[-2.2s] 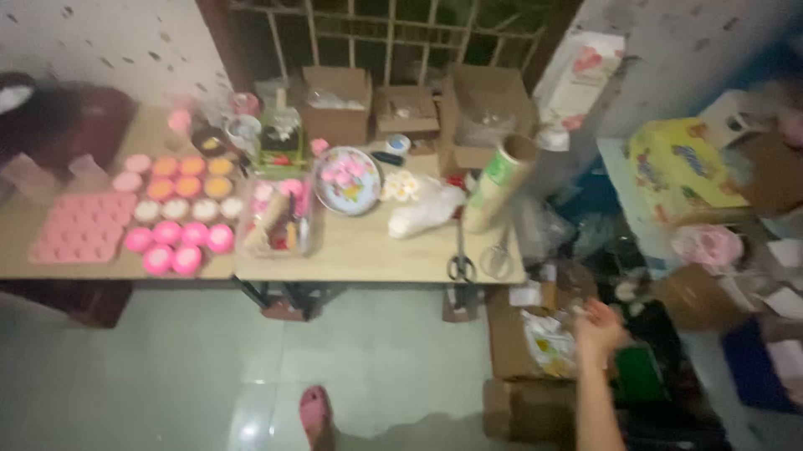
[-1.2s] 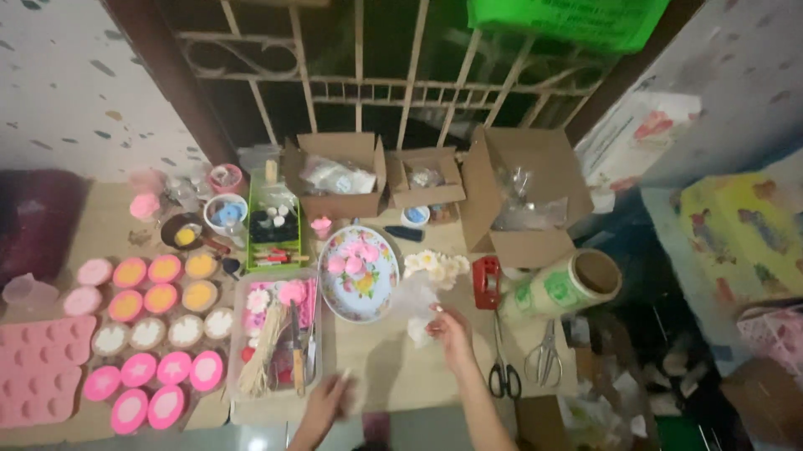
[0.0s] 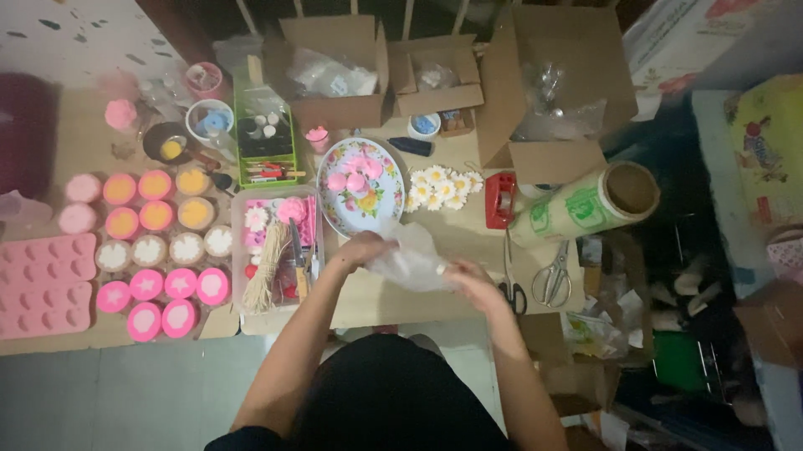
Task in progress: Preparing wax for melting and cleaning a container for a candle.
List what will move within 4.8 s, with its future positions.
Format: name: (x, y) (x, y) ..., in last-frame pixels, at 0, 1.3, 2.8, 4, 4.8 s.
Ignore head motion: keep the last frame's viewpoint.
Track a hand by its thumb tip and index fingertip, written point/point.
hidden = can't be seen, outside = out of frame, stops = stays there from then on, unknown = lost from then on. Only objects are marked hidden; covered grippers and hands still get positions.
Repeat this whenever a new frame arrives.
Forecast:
clear plastic bag of white wax: (409, 259) (415, 266) (434, 250) (416, 272) (423, 275)
wooden-handled knife: (299, 261) (299, 261) (523, 259) (453, 283) (434, 295)
left hand: (389, 235)/(385, 247) (383, 262)/(401, 236) (447, 260)/(446, 241) (400, 303)/(393, 255) (398, 295)/(406, 261)
right hand: (449, 270)/(444, 262) (433, 301)/(437, 248) (516, 275)/(513, 270) (468, 292)/(462, 282) (443, 312)/(449, 310)

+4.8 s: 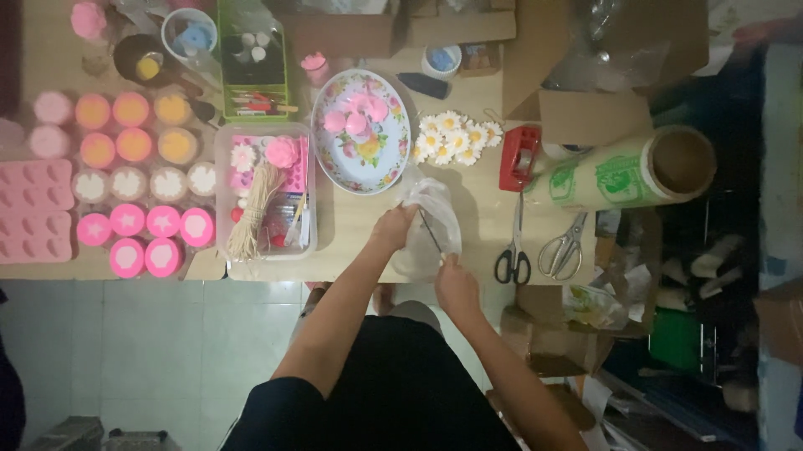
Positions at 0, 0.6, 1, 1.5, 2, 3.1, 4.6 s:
right hand: (444, 266)/(451, 264) (433, 265)/(438, 266) (438, 264)/(440, 266) (435, 274)/(441, 273) (427, 264)/(431, 265) (435, 268)/(441, 270) (426, 266)/(431, 267)

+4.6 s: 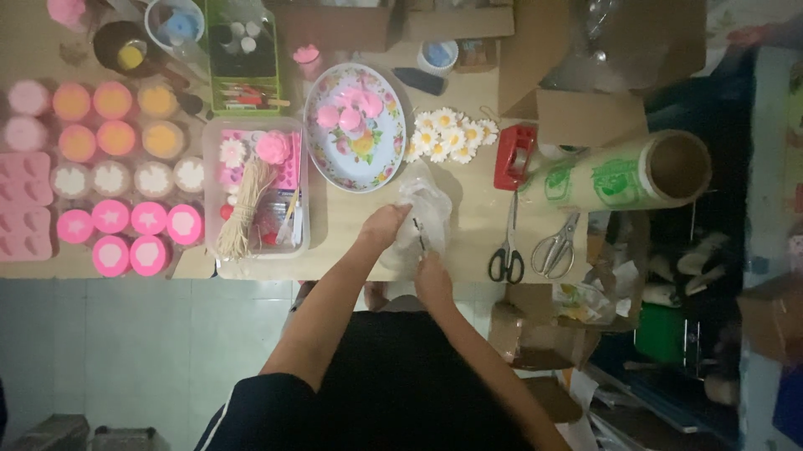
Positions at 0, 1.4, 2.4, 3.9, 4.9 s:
wooden-handled knife: (422, 246) (435, 235) (430, 238) (434, 241) (433, 251)
right hand: (421, 260)/(426, 261) (439, 251)/(444, 254) (432, 244)/(432, 245) (436, 250)/(438, 251) (433, 265)/(439, 259)

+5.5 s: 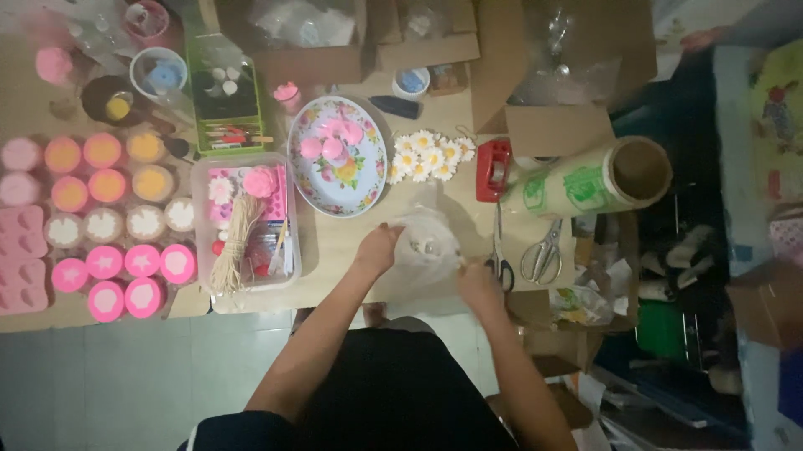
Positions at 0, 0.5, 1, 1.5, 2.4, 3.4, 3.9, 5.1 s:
clear plastic bag of white wax: (423, 251) (423, 253) (427, 255) (427, 252) (427, 251) (454, 259) (449, 249) (437, 253)
wooden-handled knife: (457, 262) (446, 272) (434, 293) (441, 286) (428, 284) (448, 272) hidden (453, 296)
left hand: (386, 246)/(401, 225) (386, 265)/(404, 234) (397, 270)/(403, 233) (405, 274)/(399, 235) (396, 268)/(397, 237) (420, 259)/(418, 236) (432, 260)/(437, 256) (412, 262)/(413, 253)
right hand: (456, 269)/(465, 269) (448, 283)/(452, 287) (437, 309)/(444, 304) (442, 297)/(449, 300) (427, 297)/(432, 299) (452, 285)/(454, 284) (440, 295)/(441, 287) (456, 316)/(455, 313)

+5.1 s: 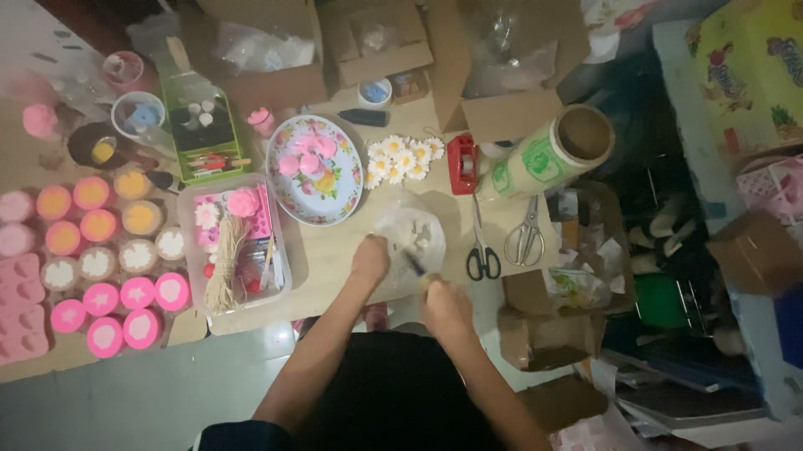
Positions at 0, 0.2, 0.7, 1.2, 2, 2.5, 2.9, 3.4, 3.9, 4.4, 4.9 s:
clear plastic bag of white wax: (408, 243) (401, 245) (405, 251) (398, 249) (395, 247) (396, 246) (396, 242) (404, 251) (405, 246) (427, 234) (416, 246)
wooden-handled knife: (422, 274) (430, 284) (436, 275) (423, 293) (419, 278) (410, 272) (409, 277) (432, 272) (409, 273) (416, 287) (393, 278)
left hand: (386, 255)/(386, 247) (369, 255)/(371, 231) (375, 275)/(377, 232) (380, 265)/(367, 232) (384, 271)/(358, 236) (385, 274)/(365, 241) (384, 271)/(368, 243) (377, 264)/(379, 231) (367, 254)/(365, 249) (412, 250)/(413, 256) (386, 252)/(398, 264)
right hand: (427, 292)/(426, 290) (441, 286)/(441, 289) (439, 289)/(443, 285) (441, 302)/(442, 304) (426, 294)/(430, 288) (418, 283)/(420, 283) (412, 285)/(417, 287) (437, 274)/(437, 279) (415, 286)/(421, 273) (424, 301)/(426, 289) (407, 305)/(412, 277)

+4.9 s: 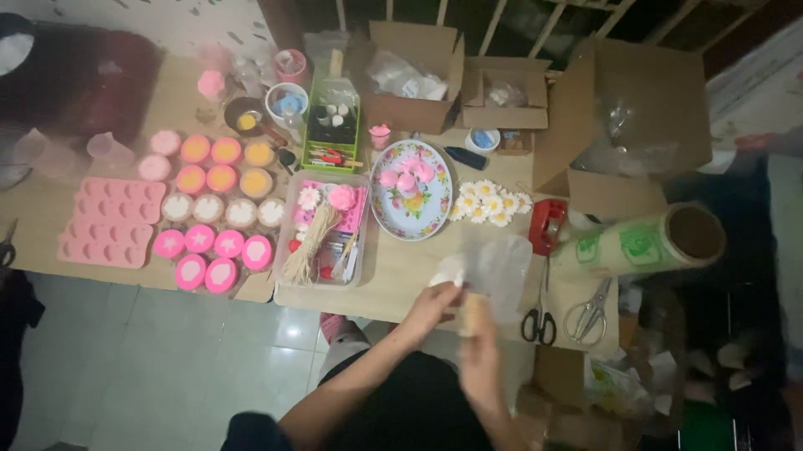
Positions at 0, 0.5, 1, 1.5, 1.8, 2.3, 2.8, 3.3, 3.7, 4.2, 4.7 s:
clear plastic bag of white wax: (487, 277) (467, 269) (462, 250) (271, 238) (163, 248) (40, 150) outside outside outside outside outside
wooden-handled knife: (472, 301) (328, 247) (335, 300) (335, 300) (335, 300) hidden hidden hidden hidden hidden hidden
left hand: (446, 278)/(452, 292) (337, 275)/(323, 254) (294, 257)/(293, 259) (146, 316)/(73, 176) (22, 267)/(36, 216) outside outside outside outside outside outside
right hand: (467, 332)/(477, 306) (430, 278)/(444, 290) (440, 272)/(444, 269) (362, 273)/(365, 260) (258, 270)/(268, 246) (162, 206)/(184, 167) outside outside outside outside outside

